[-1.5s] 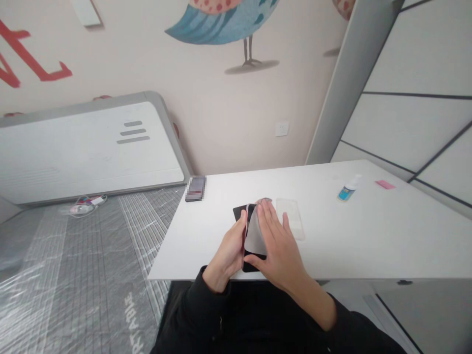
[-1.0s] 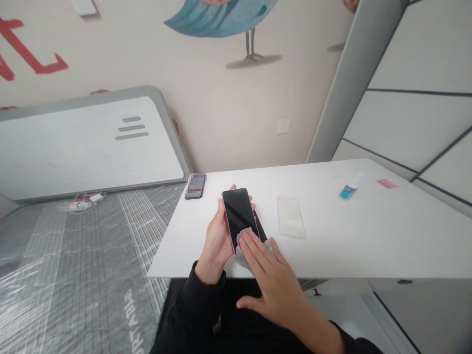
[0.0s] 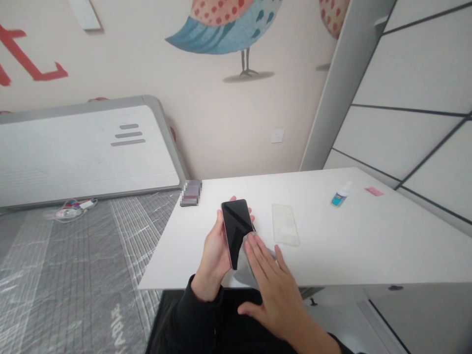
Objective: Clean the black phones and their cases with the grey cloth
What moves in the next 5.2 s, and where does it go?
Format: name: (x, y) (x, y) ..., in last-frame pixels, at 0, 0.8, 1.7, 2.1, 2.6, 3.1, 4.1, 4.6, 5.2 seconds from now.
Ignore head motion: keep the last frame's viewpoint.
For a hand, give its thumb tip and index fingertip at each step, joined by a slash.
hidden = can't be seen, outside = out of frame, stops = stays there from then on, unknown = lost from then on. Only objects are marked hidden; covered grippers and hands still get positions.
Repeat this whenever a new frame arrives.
black-screened phone with pink edges: (240, 232) (241, 228) (244, 234) (242, 237) (248, 256) (240, 237) (247, 251) (237, 235) (233, 233)
grey cleaning cloth: (250, 261) (247, 266) (250, 263) (251, 251) (254, 244) (251, 273) (252, 252) (253, 278) (242, 259)
left hand: (223, 208)/(236, 199) (221, 206)/(235, 197) (232, 209)/(252, 216) (236, 213)/(246, 217) (243, 224)/(251, 228) (231, 214)/(241, 220) (236, 218)/(249, 224) (221, 205)/(232, 196) (208, 209)/(229, 200)
right hand: (232, 311)/(245, 243) (230, 317)/(243, 252) (246, 287)/(261, 235) (250, 274)/(261, 225) (257, 273)/(266, 220) (253, 313)/(262, 250) (256, 278)/(264, 222) (258, 326)/(261, 259) (248, 285)/(255, 228)

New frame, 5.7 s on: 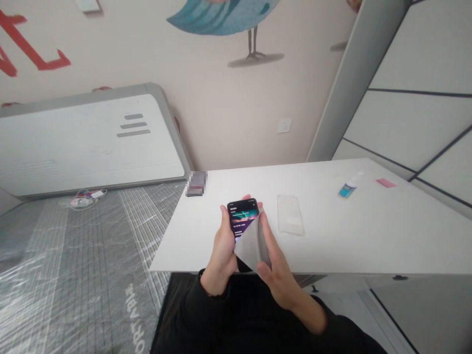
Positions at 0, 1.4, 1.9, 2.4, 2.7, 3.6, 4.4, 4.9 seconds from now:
black-screened phone with pink edges: (246, 232) (245, 227) (242, 225) (253, 241) (243, 224) (255, 243) (271, 243) (264, 242)
grey cleaning cloth: (251, 244) (254, 269) (252, 259) (256, 236) (252, 256) (258, 227) (292, 248) (267, 235)
left hand: (223, 204)/(246, 199) (235, 200)/(246, 193) (233, 200)/(242, 192) (244, 208)/(254, 203) (232, 199)/(242, 192) (246, 209)/(256, 204) (279, 244)/(279, 225) (279, 249)/(281, 229)
right hand: (256, 265)/(264, 215) (257, 304)/(266, 247) (253, 278)/(262, 228) (256, 249)/(265, 211) (252, 277)/(262, 229) (253, 243)/(264, 203) (304, 293)/(292, 231) (265, 308)/(250, 252)

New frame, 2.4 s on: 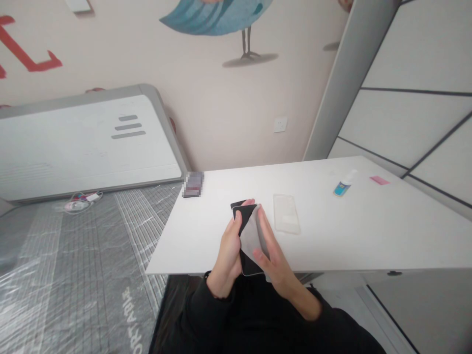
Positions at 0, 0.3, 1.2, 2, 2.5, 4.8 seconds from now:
black-screened phone with pink edges: (249, 241) (239, 224) (252, 243) (267, 243) (261, 242) hidden
grey cleaning cloth: (252, 236) (248, 256) (253, 227) (287, 247) (262, 235) (269, 246)
left hand: (240, 208)/(250, 203) (228, 199)/(237, 192) (242, 209)/(252, 204) (275, 244)/(275, 224) (275, 249)/(277, 228) unknown
right hand: (252, 249)/(261, 210) (248, 277)/(258, 228) (249, 243)/(260, 202) (298, 292)/(287, 230) (260, 308)/(245, 252) (272, 277)/(255, 235)

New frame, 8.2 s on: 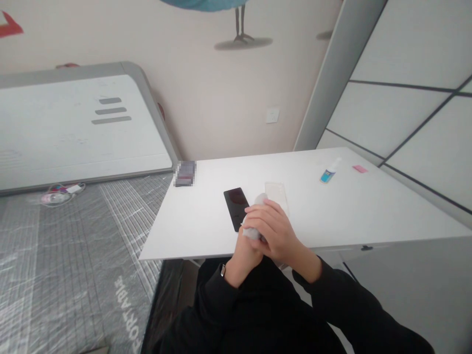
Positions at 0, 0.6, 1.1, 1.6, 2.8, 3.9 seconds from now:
black-screened phone with pink edges: (260, 229) (260, 226) (274, 228) (277, 229) hidden (274, 227)
grey cleaning cloth: (255, 220) (258, 220) (280, 220) (293, 217) (275, 221) (289, 217)
left hand: (269, 229)/(271, 220) (266, 228)/(271, 223) (269, 237)/(282, 232) (273, 234)/(278, 229) unknown
right hand: (250, 234)/(242, 230) (250, 227)/(249, 218) (274, 223)/(271, 214) (300, 207)/(292, 210) (262, 236)/(249, 218) (284, 216)/(272, 209)

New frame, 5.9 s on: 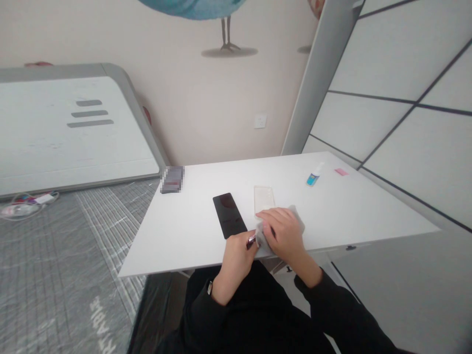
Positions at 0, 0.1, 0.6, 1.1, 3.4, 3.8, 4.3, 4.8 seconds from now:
black-screened phone with pink edges: (262, 234) (264, 233) (262, 238) (260, 237) (261, 238) (268, 230) (257, 224) (255, 223)
grey cleaning cloth: (274, 229) (272, 226) (257, 239) (262, 229) (262, 232) (301, 213) (284, 225) (278, 232)
left hand: (256, 240)/(259, 249) (260, 239)/(265, 244) (254, 241)/(256, 249) (252, 238)/(257, 245) (252, 240)/(257, 246) (261, 238)/(265, 236) (254, 226)/(252, 218) (250, 217)/(249, 220)
right hand: (265, 221)/(256, 217) (274, 213)/(264, 212) (252, 233)/(243, 222) (248, 233)/(236, 219) (243, 243)/(233, 228) (313, 199)/(298, 205) (265, 232)/(269, 205) (259, 235)/(266, 212)

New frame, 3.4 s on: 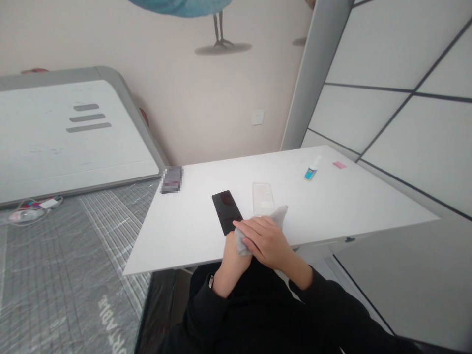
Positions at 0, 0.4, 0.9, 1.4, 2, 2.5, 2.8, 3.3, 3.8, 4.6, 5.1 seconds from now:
black-screened phone with pink edges: (260, 234) (267, 225) (255, 220) (253, 219) (255, 214) (252, 223) (255, 215) (254, 223) stops
grey cleaning cloth: (260, 228) (299, 208) (282, 220) (276, 228) (289, 200) (253, 219) (261, 211) (255, 216) (252, 220) (250, 215) (251, 221)
left hand: (252, 236)/(256, 242) (260, 233)/(264, 231) (252, 222)/(250, 214) (247, 213)/(247, 216) (255, 214)/(258, 213) (260, 222)/(262, 226) (257, 221)/(261, 222) (256, 227)/(257, 234) stops
right hand: (242, 239)/(232, 225) (309, 193)/(296, 200) (264, 227)/(267, 201) (257, 231)/(264, 208) (296, 184)/(294, 174) (243, 214)/(241, 210) (262, 194)/(249, 194) (241, 209)/(245, 207) (243, 212)/(236, 211) (241, 213)/(239, 202) (243, 213)/(241, 214)

